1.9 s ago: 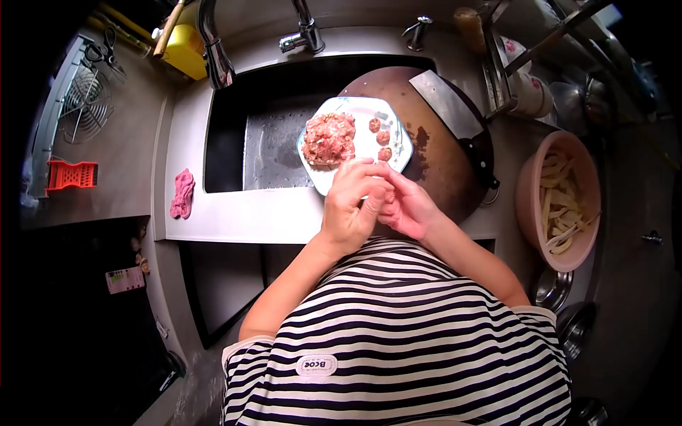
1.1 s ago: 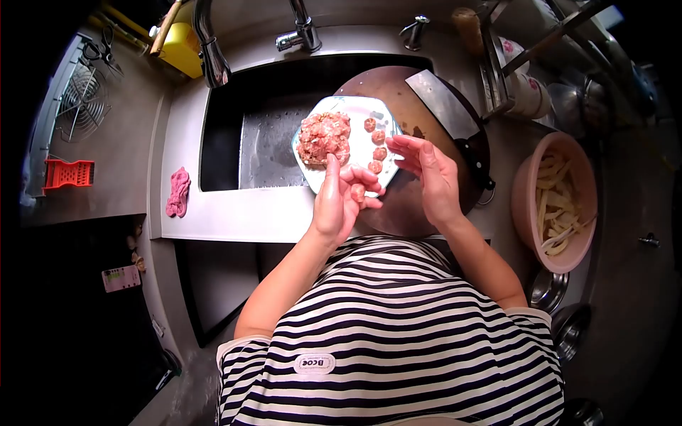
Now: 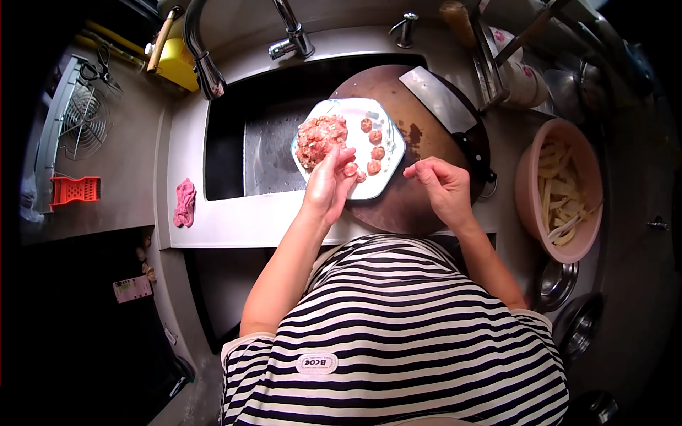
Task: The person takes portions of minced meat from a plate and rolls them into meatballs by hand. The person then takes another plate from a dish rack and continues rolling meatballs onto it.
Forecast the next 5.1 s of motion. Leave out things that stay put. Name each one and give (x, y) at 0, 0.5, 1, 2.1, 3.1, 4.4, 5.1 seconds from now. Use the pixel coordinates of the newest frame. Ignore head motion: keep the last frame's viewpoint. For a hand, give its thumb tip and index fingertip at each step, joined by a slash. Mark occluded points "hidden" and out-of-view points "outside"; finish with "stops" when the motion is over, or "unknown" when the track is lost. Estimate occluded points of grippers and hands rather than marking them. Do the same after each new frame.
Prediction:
left hand: (334, 146)/(352, 151) (323, 154)/(346, 156) (287, 161)/(284, 153) (288, 163)/(290, 157) (303, 149)/(338, 142) (319, 148)/(343, 139) (302, 139)/(319, 176)
right hand: (417, 167)/(410, 172) (416, 162)/(410, 164) (319, 150)/(309, 129) (343, 122)/(334, 115) (320, 195)/(308, 173) (327, 214)/(320, 188) (357, 156)/(343, 154)

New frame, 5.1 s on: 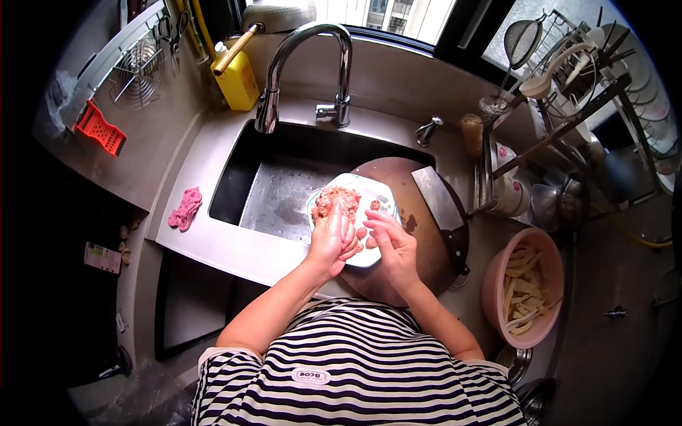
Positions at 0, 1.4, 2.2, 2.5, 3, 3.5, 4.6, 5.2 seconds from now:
left hand: (333, 202)/(338, 236) (379, 234)/(382, 242) (350, 217)/(368, 225) (342, 210)/(348, 242) (359, 219)/(369, 234) (342, 212)/(343, 244) (347, 218)/(356, 246) (355, 222)/(369, 234)
right hand: (376, 229)/(364, 225) (391, 220)/(362, 222) (351, 251)/(355, 235) (367, 239)/(361, 230) (394, 222)/(379, 243) (377, 235)/(365, 229) (399, 227)/(377, 236) (412, 226)/(396, 251)

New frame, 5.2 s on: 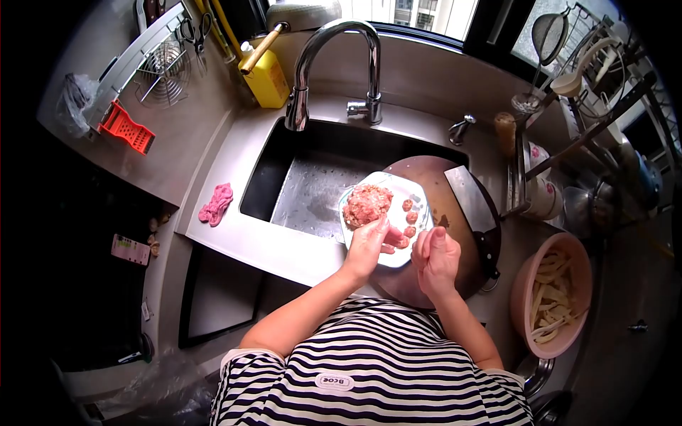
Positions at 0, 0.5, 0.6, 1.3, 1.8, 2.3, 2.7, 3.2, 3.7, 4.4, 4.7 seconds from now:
left hand: (386, 221)/(399, 235) (368, 211)/(367, 242) (365, 209)/(368, 246) (381, 221)/(398, 227) (392, 224)/(387, 255) (375, 219)/(392, 229) (369, 217)/(375, 246) (364, 208)/(389, 219) (363, 209)/(390, 198) (357, 215)/(393, 208) unknown
right hand: (443, 228)/(425, 253) (409, 247)/(400, 242) (423, 230)/(400, 234) (391, 243)/(391, 242) (418, 222)/(394, 227) (417, 232)/(401, 252) (401, 246)/(393, 245) (409, 227)/(395, 241) (367, 218)/(385, 181) (323, 254)/(333, 193) (320, 287)/(326, 223)

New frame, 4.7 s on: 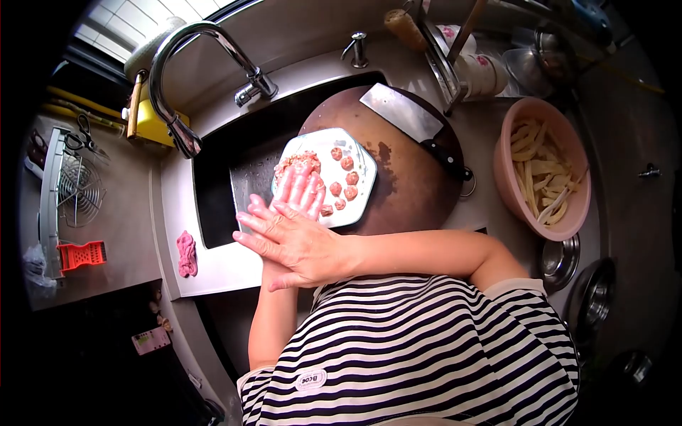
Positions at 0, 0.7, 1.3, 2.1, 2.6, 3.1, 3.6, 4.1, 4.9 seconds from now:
small raw meatball: hidden hidden hidden hidden hidden hidden (325, 215) (327, 175) hidden
right hand: (273, 292)/(239, 233) (285, 226)/(276, 171) (274, 263)/(260, 199) (331, 162)/(313, 172) (338, 164)/(300, 180) (347, 161)/(317, 183) (357, 163)/(317, 168) (409, 139)/(381, 143) (345, 183)/(333, 176)

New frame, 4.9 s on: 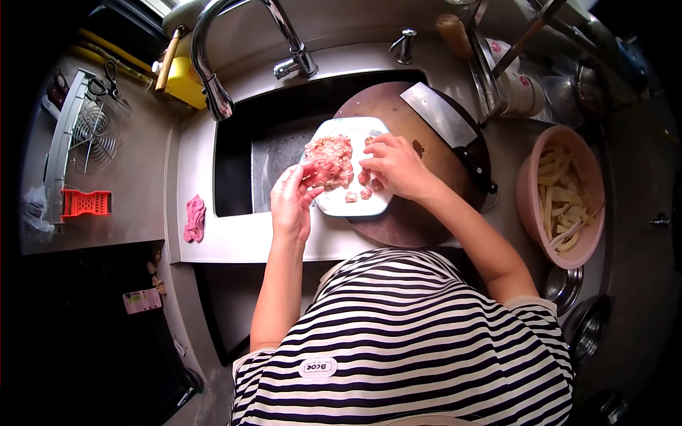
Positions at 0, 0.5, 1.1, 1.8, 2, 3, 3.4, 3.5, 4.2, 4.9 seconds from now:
small lump of minced meat: hidden hidden hidden (339, 135) (335, 140) (305, 179) (312, 177) (311, 169) (312, 153) hidden
left hand: (297, 167)/(309, 163) (286, 174)/(298, 171) (287, 174)/(300, 171) (290, 175)/(300, 172) (290, 176)/(300, 173) (295, 164)/(315, 158) (301, 151)/(315, 151) (298, 149)/(310, 150) (302, 158)/(316, 147) (313, 158)/(316, 157)
right hand: (377, 173)/(367, 164) (368, 164)/(364, 156) (356, 145)/(341, 139) (341, 145)/(336, 139) (336, 148)/(330, 141) (321, 184)/(307, 178) (331, 202)/(313, 197) (331, 191)/(317, 183) (334, 150)/(327, 147) (341, 158)/(337, 157)

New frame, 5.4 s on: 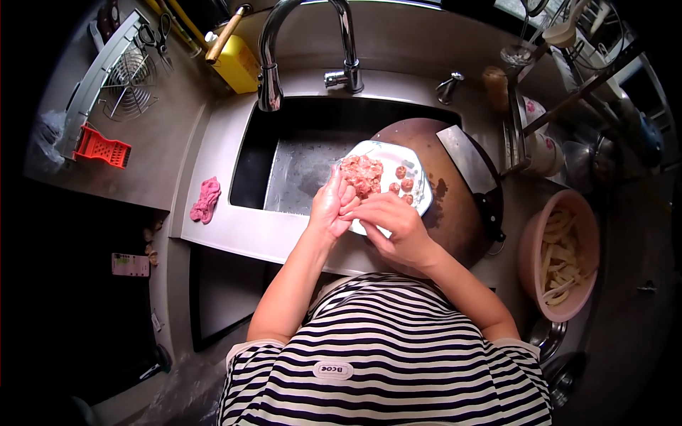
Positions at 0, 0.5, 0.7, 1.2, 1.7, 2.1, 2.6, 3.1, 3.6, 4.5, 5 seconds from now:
left hand: (333, 167)/(336, 194) (338, 182)/(396, 194) (358, 196)/(392, 209) (332, 201)/(351, 208) (392, 219)/(387, 219) (342, 196)/(363, 202) (371, 205)/(375, 221) (354, 192)/(379, 198) (395, 211)/(393, 221) (383, 203)/(382, 229) (349, 186)/(366, 192)
right hand: (367, 221)/(357, 214) (371, 206)/(372, 199) (385, 190)/(391, 202) (345, 259)/(351, 239) (392, 194)/(370, 207) (350, 234)/(358, 231) (395, 191)/(369, 199) (365, 224)/(375, 223) (403, 189)/(379, 197) (398, 193)/(379, 204) (381, 211)/(372, 201)

